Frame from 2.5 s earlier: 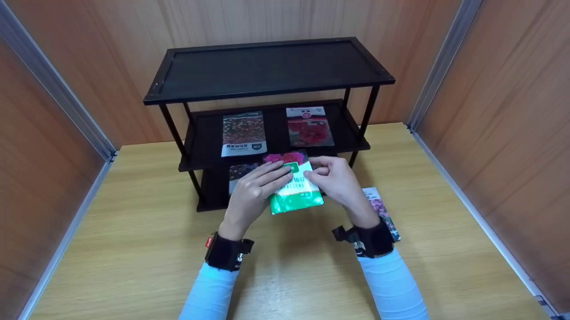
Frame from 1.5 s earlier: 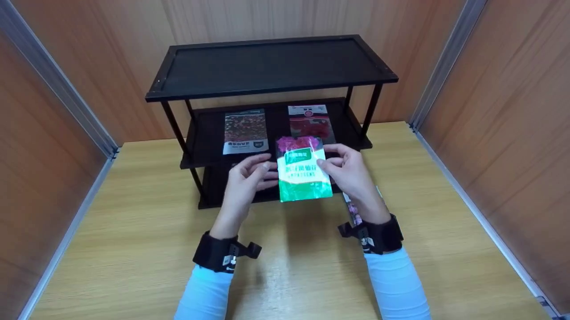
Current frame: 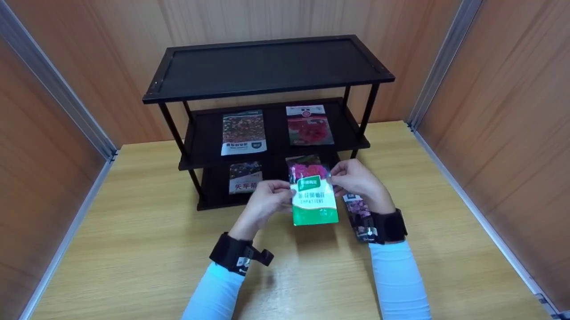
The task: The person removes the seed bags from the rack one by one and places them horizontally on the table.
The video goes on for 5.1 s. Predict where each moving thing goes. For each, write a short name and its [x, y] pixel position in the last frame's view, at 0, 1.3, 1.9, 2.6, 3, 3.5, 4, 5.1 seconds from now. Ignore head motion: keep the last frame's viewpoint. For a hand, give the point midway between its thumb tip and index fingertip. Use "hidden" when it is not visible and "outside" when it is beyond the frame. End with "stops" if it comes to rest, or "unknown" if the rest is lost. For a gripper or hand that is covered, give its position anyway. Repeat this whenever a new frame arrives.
green and white seed bag: [313, 194] [331, 216] stops
left hand: [291, 191] [308, 215] [307, 215] [309, 215] [309, 210] [295, 184] [292, 164] [293, 129]
right hand: [325, 180] [339, 204] [338, 206] [339, 207] [335, 199] [313, 190] [315, 154] [311, 123]

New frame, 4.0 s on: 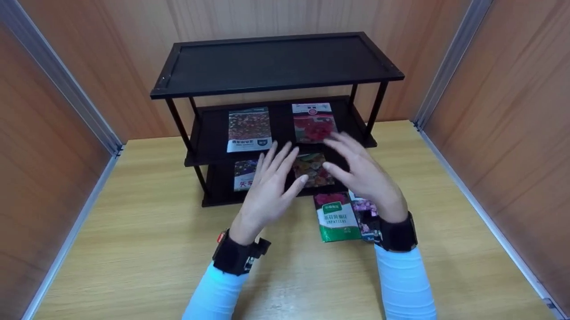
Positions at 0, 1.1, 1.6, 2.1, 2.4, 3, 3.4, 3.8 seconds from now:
red hollyhock flower seed bag: [314, 123] [313, 122] [311, 122] [315, 119] [315, 121] [314, 127] [313, 135] [304, 155]
left hand: [298, 161] [299, 127] [299, 129] [302, 129] [302, 127] [304, 129] [296, 133] [294, 145]
right hand: [321, 152] [317, 121] [318, 120] [324, 115] [327, 115] [327, 120] [326, 127] [317, 143]

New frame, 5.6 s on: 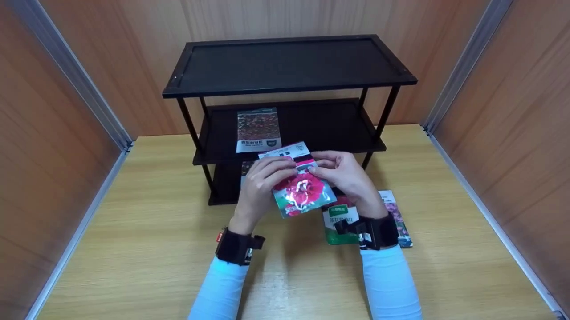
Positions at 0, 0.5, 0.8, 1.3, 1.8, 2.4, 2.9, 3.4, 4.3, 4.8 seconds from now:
red hollyhock flower seed bag: [298, 179] [302, 171] [299, 173] [295, 176] [292, 177] [290, 186] [291, 193] [294, 179] [292, 159] [288, 173]
left hand: [290, 174] [264, 156] [284, 167] [283, 171] [284, 174] [282, 184] [285, 193] [279, 178] [270, 164] [266, 172]
right hand: [308, 161] [315, 155] [311, 157] [306, 160] [305, 165] [309, 165] [300, 173] [306, 165] [315, 153] [317, 160]

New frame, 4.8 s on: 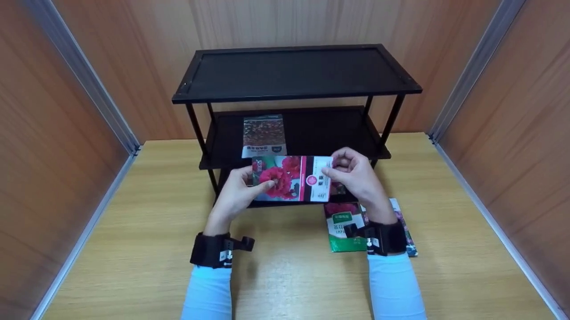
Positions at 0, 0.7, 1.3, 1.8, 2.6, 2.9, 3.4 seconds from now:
red hollyhock flower seed bag: [292, 179] [299, 187] [300, 171] [298, 176] [296, 183] [295, 185] [297, 198]
left hand: [270, 178] [279, 181] [276, 174] [276, 173] [277, 177] [276, 179] [274, 190]
right hand: [322, 166] [311, 176] [316, 165] [314, 170] [309, 180] [310, 175] [313, 176]

